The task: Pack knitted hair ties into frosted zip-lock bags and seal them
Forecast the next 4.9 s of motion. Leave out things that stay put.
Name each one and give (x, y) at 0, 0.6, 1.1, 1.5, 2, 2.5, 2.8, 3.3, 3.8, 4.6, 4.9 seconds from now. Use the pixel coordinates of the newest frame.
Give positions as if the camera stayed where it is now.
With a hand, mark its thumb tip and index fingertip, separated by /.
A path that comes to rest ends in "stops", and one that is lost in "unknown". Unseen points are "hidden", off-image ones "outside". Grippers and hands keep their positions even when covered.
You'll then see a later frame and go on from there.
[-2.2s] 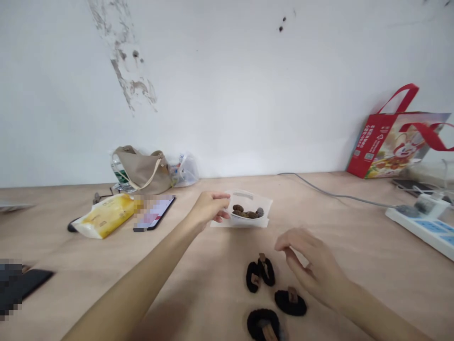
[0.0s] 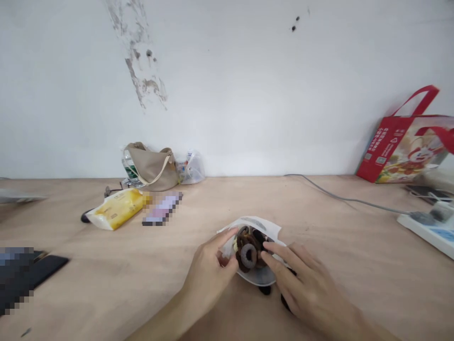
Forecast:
frosted zip-lock bag: (254, 249) (250, 247) (252, 248) (249, 246) (258, 260) (247, 244) (250, 246) (265, 278) (253, 259) (266, 269) (269, 252)
black knitted hair tie: (260, 242) (253, 242) (255, 244) (250, 243) hidden hidden hidden hidden hidden hidden hidden
black knitted hair tie: (265, 288) (265, 288) (265, 288) (265, 288) (264, 286) (263, 284) (263, 280) (265, 270) (259, 255) hidden hidden
black knitted hair tie: (285, 272) (285, 272) (285, 272) (291, 268) (259, 255) (247, 236) hidden hidden hidden hidden hidden
gray knitted hair tie: (249, 256) (242, 253) (243, 252) (240, 250) (254, 266) (241, 248) (243, 251) (261, 281) (244, 260) hidden hidden
left hand: (232, 259)/(239, 228) (226, 252)/(230, 224) (227, 253)/(228, 223) (226, 248)/(225, 221) (237, 268)/(240, 231) (228, 253)/(225, 221) (229, 257)/(228, 224) (245, 284)/(247, 240) (223, 260)/(231, 226) (231, 254)/(226, 268) (224, 238)/(228, 240)
right hand: (287, 268)/(263, 257) (287, 297)/(287, 315) (302, 263)/(286, 270) (299, 272)/(288, 276) (288, 270)/(264, 261) (258, 294)/(253, 289) (269, 327)/(257, 328) (288, 275)/(261, 261) (279, 293)/(277, 270) (309, 255)/(307, 266) (313, 231)/(307, 227)

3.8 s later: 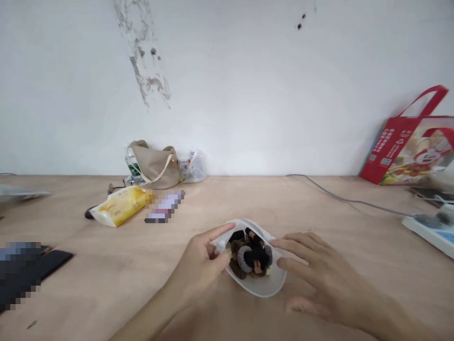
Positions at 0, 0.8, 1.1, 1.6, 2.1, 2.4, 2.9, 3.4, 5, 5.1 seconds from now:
frosted zip-lock bag: (254, 258) (268, 269) (270, 252) (260, 269) (260, 259) (264, 243) (254, 280) (256, 275) (236, 256) (239, 255)
left hand: (224, 259)/(233, 225) (232, 252)/(227, 266) (225, 237)/(229, 239) (233, 252)/(231, 243) (217, 231)/(212, 215) (213, 225)/(216, 223) (265, 307)/(256, 249) (273, 296)/(267, 248) (275, 294)/(274, 309) (269, 284)/(269, 300)
right hand: (280, 292)/(279, 270) (311, 255)/(309, 266) (316, 231)/(309, 227) (238, 251)/(233, 256) (301, 228)/(297, 242) (322, 242)/(316, 251) (271, 293)/(257, 257) (264, 313)/(266, 254) (276, 290)/(274, 268) (282, 283)/(280, 261)

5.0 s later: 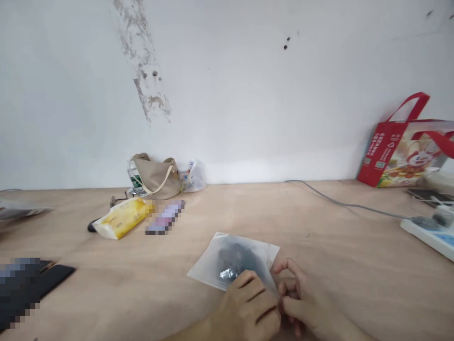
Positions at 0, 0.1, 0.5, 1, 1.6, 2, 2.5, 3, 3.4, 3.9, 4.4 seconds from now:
frosted zip-lock bag: (236, 265) (239, 265) (255, 259) (263, 256) (262, 258) (256, 256) (253, 263) (253, 267) (251, 270) (247, 258) (246, 256)
gray knitted hair tie: hidden hidden hidden hidden hidden hidden (259, 273) (256, 273) (256, 276) (251, 266) (248, 265)
left hand: (274, 304)/(275, 320) (269, 294)/(270, 311) (251, 275)/(256, 290) (237, 264)/(238, 278) (247, 279)/(235, 278) (240, 260)/(242, 272) (232, 246)/(235, 255) (234, 251)/(236, 255) (237, 260)/(237, 258) (231, 249)/(226, 241) (235, 260)/(230, 234)
right hand: (277, 301)/(274, 277) (283, 293)/(280, 270) (303, 277)/(296, 257) (309, 267)/(304, 250) (309, 273)/(300, 255) (300, 274)/(291, 263) (259, 321)/(252, 300) (258, 319)/(250, 306) (283, 286)/(270, 270) (278, 269)/(270, 255) (273, 267)/(269, 270)

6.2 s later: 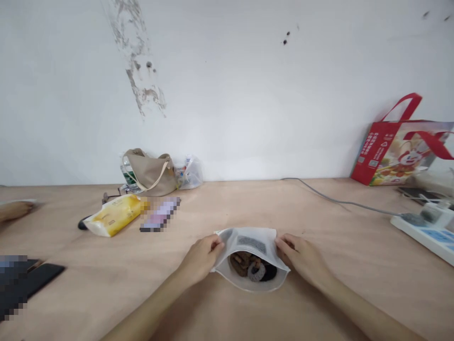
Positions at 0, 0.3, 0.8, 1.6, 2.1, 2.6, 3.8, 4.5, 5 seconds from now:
frosted zip-lock bag: (250, 259) (254, 261) (259, 251) (255, 231) (232, 216) (232, 214) (241, 230) (243, 234) (241, 242)
cream knitted hair tie: hidden hidden hidden hidden (254, 249) (250, 252) (251, 281) stops
cream knitted hair tie: hidden hidden hidden hidden (244, 237) (238, 234) (236, 265) stops
left hand: (224, 245)/(220, 255) (232, 251)/(229, 260) (231, 248)/(234, 259) (230, 236)/(225, 248) (218, 225)/(219, 225) (219, 224)/(228, 221) (218, 232)/(222, 226) (226, 231)/(214, 221) (221, 245)/(217, 228)
right hand: (277, 241)/(285, 256) (276, 245)/(284, 258) (285, 237)/(283, 243) (286, 240)/(279, 238) (274, 240)/(267, 237) (251, 238)/(243, 240) (267, 253)/(258, 248) (267, 235)/(272, 240) (263, 239)/(269, 245)

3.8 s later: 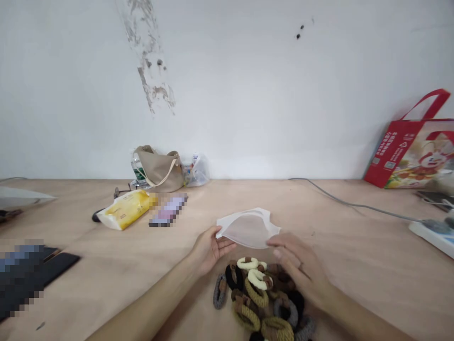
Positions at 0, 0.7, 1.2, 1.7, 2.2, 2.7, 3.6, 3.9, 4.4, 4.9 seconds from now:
frosted zip-lock bag: (248, 228) (250, 232) (249, 240) (251, 239) (250, 239) (252, 239) (253, 237) (253, 238) (255, 233) (254, 232)
cream knitted hair tie: (259, 279) (259, 279) (259, 279) (259, 279) (259, 279) (259, 279) (259, 279) (259, 279) (254, 277) (254, 268)
left hand: (225, 229)/(229, 224) (234, 228)/(222, 218) (228, 243)/(224, 225) (233, 226)/(227, 225) (236, 224)/(234, 230) (235, 233)/(234, 233) (232, 230)/(233, 222) (228, 228)/(232, 229) (231, 233)/(236, 231) (234, 238)/(237, 233)
right hand: (275, 252)/(266, 247) (276, 235)/(281, 240) (271, 238)/(277, 245) (270, 236)/(269, 239) (264, 240)/(262, 238) (272, 245)/(266, 242) (270, 243)/(267, 225) (274, 271)/(266, 263) (263, 284)/(258, 285) (267, 278)/(255, 278)

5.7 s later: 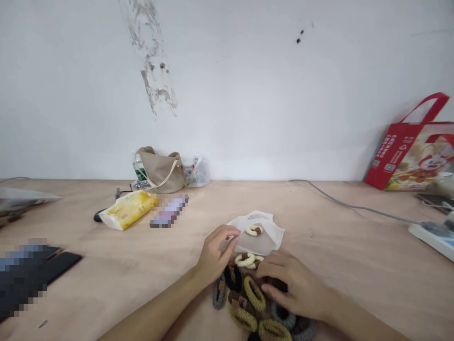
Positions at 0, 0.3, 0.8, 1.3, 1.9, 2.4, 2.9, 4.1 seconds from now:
cream knitted hair tie: (258, 260) (258, 260) (258, 260) (258, 260) hidden hidden (258, 273) (247, 244)
brown knitted hair tie: (264, 281) (264, 281) (264, 280) (268, 240) (255, 235) stops
left hand: (235, 238)/(240, 240) (235, 238)/(240, 240) (235, 238)/(240, 240) (235, 238)/(240, 240) (236, 238)/(241, 241) (235, 240)/(239, 229) (235, 236)/(238, 240) (235, 276)/(244, 281)
right hand: (265, 284)/(258, 286) (272, 285)/(256, 286) (274, 280)/(257, 279) (275, 252)/(265, 246) (266, 288)/(249, 284) (265, 281)/(250, 278) (268, 279)/(261, 284) (266, 283)/(263, 295)

